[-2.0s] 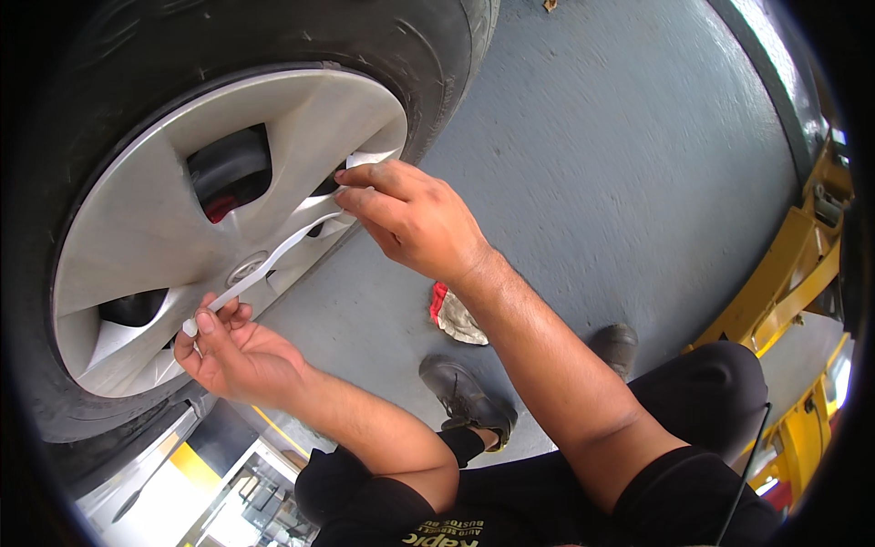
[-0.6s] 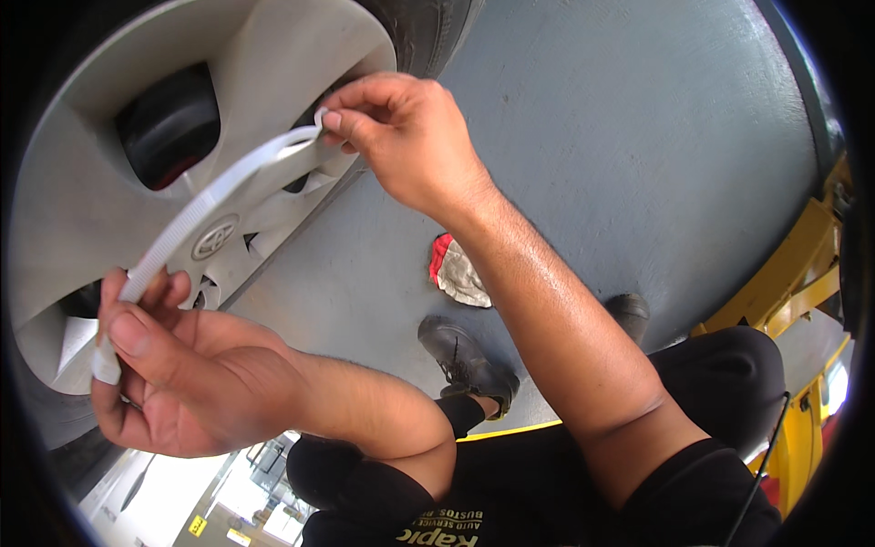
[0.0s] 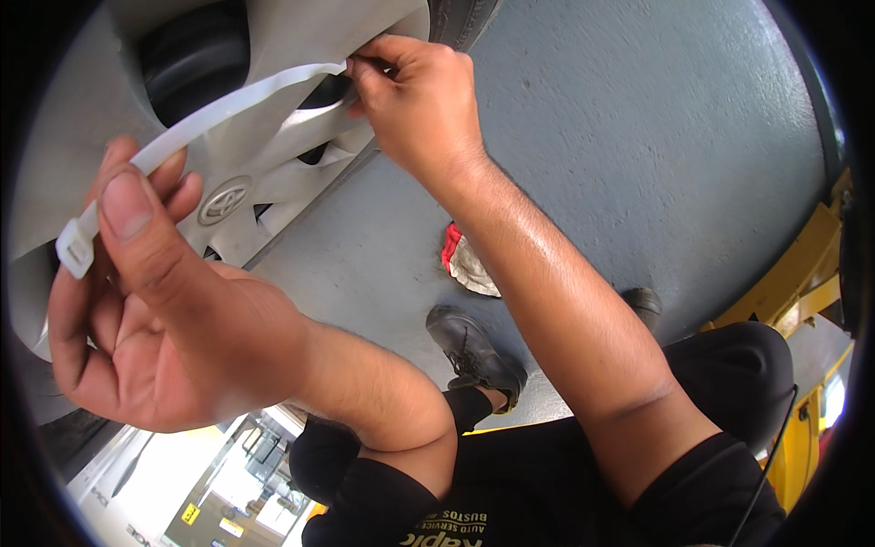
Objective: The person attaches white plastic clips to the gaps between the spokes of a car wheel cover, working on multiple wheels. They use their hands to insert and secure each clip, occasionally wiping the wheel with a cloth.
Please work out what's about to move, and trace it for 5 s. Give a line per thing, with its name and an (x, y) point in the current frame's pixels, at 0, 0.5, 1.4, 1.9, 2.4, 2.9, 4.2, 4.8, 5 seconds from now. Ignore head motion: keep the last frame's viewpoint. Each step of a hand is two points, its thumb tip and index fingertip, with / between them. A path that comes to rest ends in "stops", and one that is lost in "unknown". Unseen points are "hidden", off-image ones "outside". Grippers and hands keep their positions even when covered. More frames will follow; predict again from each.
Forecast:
white plastic zip tie: (219, 109) (240, 66) (298, 40) (303, 114) (358, 78) (394, 123) (429, 122) (437, 110) (452, 91)
left hand: (118, 174)/(87, 256) (119, 132)/(82, 212) (191, 51)/(119, 96) (222, 144)/(175, 193) (348, 211)/(346, 176) (355, 125)/(350, 114) (371, 114)/(372, 102) (362, 118)/(371, 89) (363, 113)/(368, 95)
right hand: (356, 62)/(351, 56) (352, 83)/(355, 69) (360, 73)/(374, 68) (400, 73)/(385, 68) (383, 81)/(381, 81) (383, 79)/(367, 68) (382, 74)/(378, 71) (366, 60)/(384, 61) (371, 53)/(394, 59)

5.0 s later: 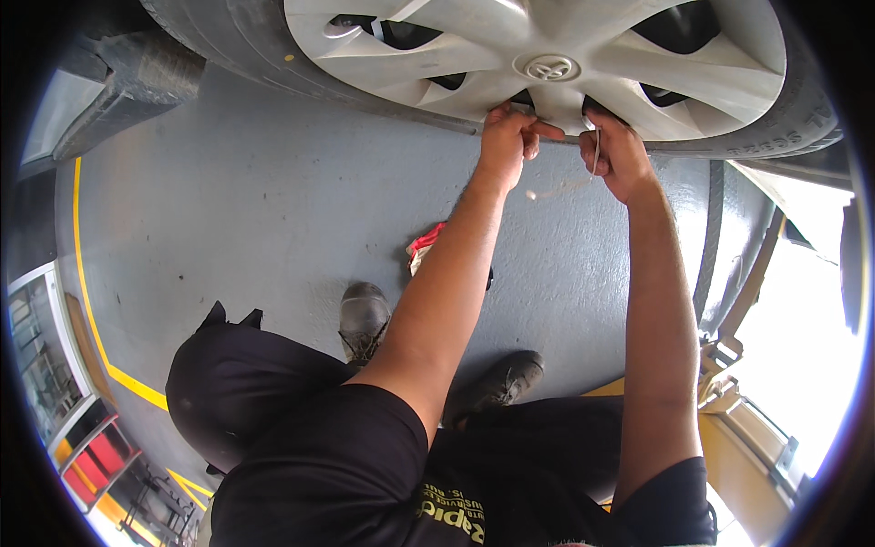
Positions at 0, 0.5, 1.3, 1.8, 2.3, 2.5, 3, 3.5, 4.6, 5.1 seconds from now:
white plastic zip tie: (595, 164) (587, 156) (592, 158) (593, 155) (597, 152) (597, 152) (596, 150) (592, 124) (573, 118) (564, 118)
left hand: (534, 114)/(543, 110) (518, 100)/(529, 95) (527, 107)/(530, 110) (529, 115)/(538, 103) (537, 123)/(539, 100) (538, 129)/(534, 99) (519, 105)/(526, 108) (509, 114)/(507, 117) (542, 151)/(533, 153) (544, 146)/(538, 150)
right hand: (590, 109)/(586, 121) (584, 108)/(581, 123) (585, 107)/(586, 132) (587, 107)/(591, 133) (590, 109)/(590, 132) (591, 108)/(592, 133) (587, 110)/(590, 132) (592, 125)/(596, 119) (566, 132)/(563, 131) (545, 131)/(541, 132)

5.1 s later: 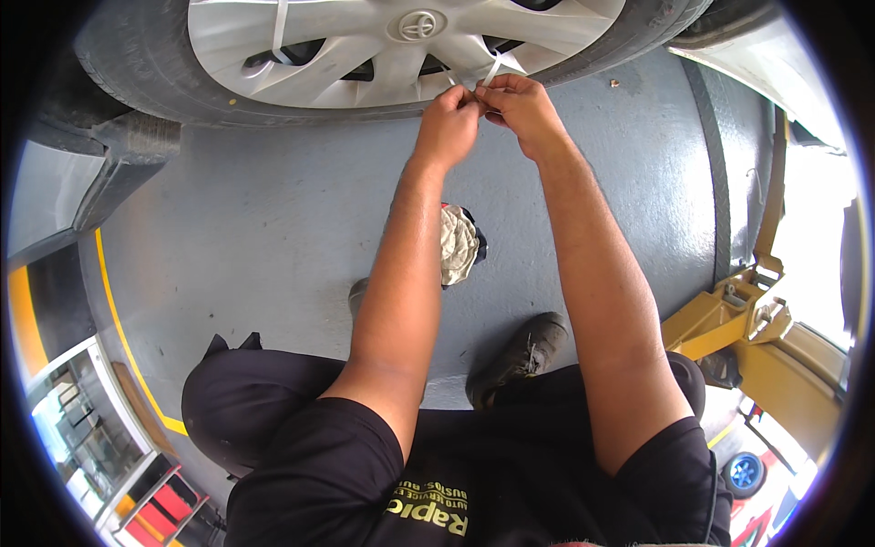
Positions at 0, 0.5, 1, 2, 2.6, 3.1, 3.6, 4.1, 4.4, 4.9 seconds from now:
left hand: (481, 100)/(479, 107) (449, 81)/(449, 86) (468, 81)/(457, 82) (472, 85)/(458, 87) (473, 84)/(478, 90) (464, 77)/(470, 89) (454, 80)/(442, 90) (453, 81)/(443, 85) (446, 82)/(437, 88) (436, 84)/(425, 90)
right hand: (479, 88)/(480, 91) (485, 86)/(485, 87) (495, 92)/(491, 91) (485, 96)/(477, 100) (480, 95)/(475, 107) (459, 99)/(451, 115) (437, 97)/(420, 104) (460, 81)/(454, 87) (450, 80)/(451, 84) (445, 80)/(447, 91)

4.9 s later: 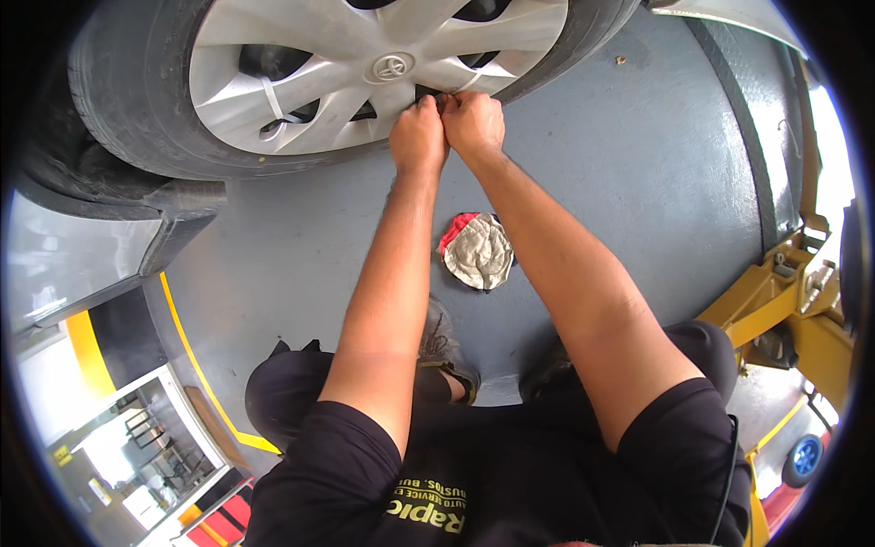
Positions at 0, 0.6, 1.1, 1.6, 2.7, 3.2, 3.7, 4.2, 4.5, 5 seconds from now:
white plastic zip tie: (469, 83) (466, 86) (471, 83) (462, 92) (464, 89) (462, 89) (450, 78) hidden hidden hidden
beige, red and navy cloth: (477, 252) (477, 252) (477, 252) (477, 252) (477, 252) (490, 269) (567, 279) hidden hidden hidden
left hand: (439, 105)/(432, 112) (463, 116)/(452, 111) (489, 105)/(481, 91) (482, 103)/(463, 96) (436, 126)/(429, 123) (464, 112)/(444, 99) (502, 245)/(470, 192) unknown
right hand: (446, 100)/(452, 109) (494, 81)/(500, 65) (471, 90)/(488, 66) (467, 92)/(487, 66) (485, 132)/(496, 117) (475, 237)/(469, 226) (538, 263)/(528, 249) unknown

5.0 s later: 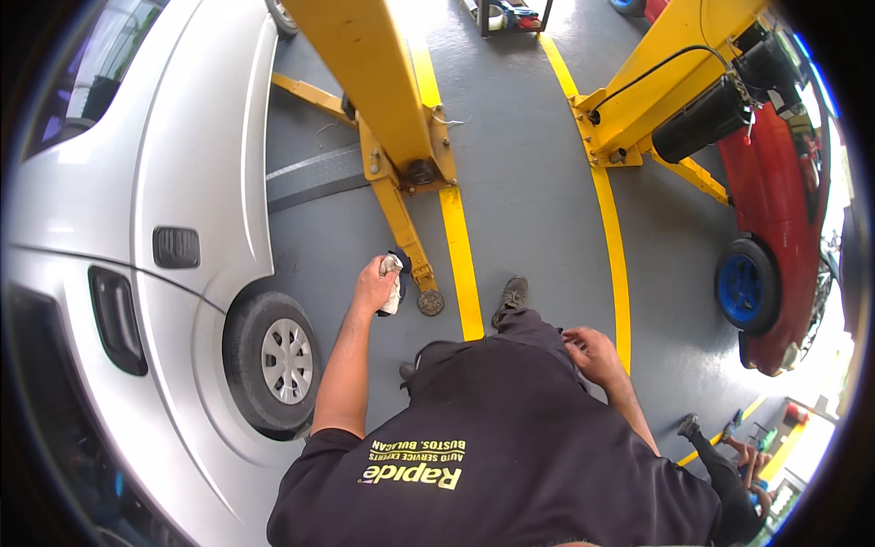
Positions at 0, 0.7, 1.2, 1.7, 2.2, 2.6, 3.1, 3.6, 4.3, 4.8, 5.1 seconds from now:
beige, red and navy cloth: (392, 283) (459, 142) (456, 77) (430, 109) (379, 57) (329, 110) (328, 112) outside outside outside (316, 7)
white plastic zip tie: (448, 123) (448, 123) (448, 123) (457, 116) (392, 54) (327, 113) (325, 120) outside outside outside outside
white plastic zip tie: (327, 127) (327, 127) (327, 127) (327, 127) (327, 127) (327, 127) (312, 123) outside outside outside outside
left hand: (393, 273)/(385, 259) (462, 132)/(459, 146) (452, 80)/(450, 82) (440, 103)/(440, 108) (367, 67)/(368, 70) (317, 119)/(321, 124) (318, 120)/(320, 124) outside outside outside (316, 10)/(318, 12)
right hand: (569, 346)/(567, 336) (601, 157)/(603, 162) (578, 49)/(581, 62) (578, 14)/(579, 25) outside outside outside outside outside outside outside/(300, 1)

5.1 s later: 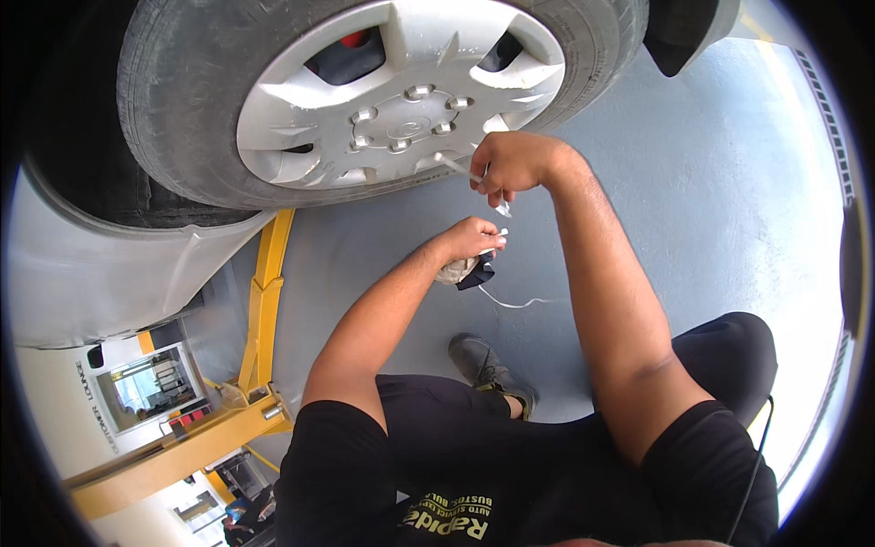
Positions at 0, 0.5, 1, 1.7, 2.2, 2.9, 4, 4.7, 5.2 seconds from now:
beige, red and navy cloth: (466, 271) (412, 264) (346, 303) (330, 255) (339, 258) (355, 268) (385, 158) (400, 153) (382, 153)
white plastic zip tie: (487, 186) (465, 200) (416, 209) (365, 178) (333, 199) (344, 201) (470, 58) (487, 61) (500, 56)
left hand: (505, 240)/(498, 248) (450, 236)/(435, 207) (322, 266)/(330, 222) (260, 213)/(272, 200) (284, 205)/(290, 195) (292, 205)/(315, 204) (387, 59)/(368, 45) (417, 58)/(414, 47) (397, 46)/(411, 46)
right hand: (488, 191)/(481, 188) (478, 168)/(461, 168) (436, 165)/(418, 166) (442, 122)/(423, 122) (442, 122)/(442, 104) (357, 206)/(366, 205) (488, 71)/(478, 61) (494, 65)/(490, 51) (499, 67)/(496, 54)

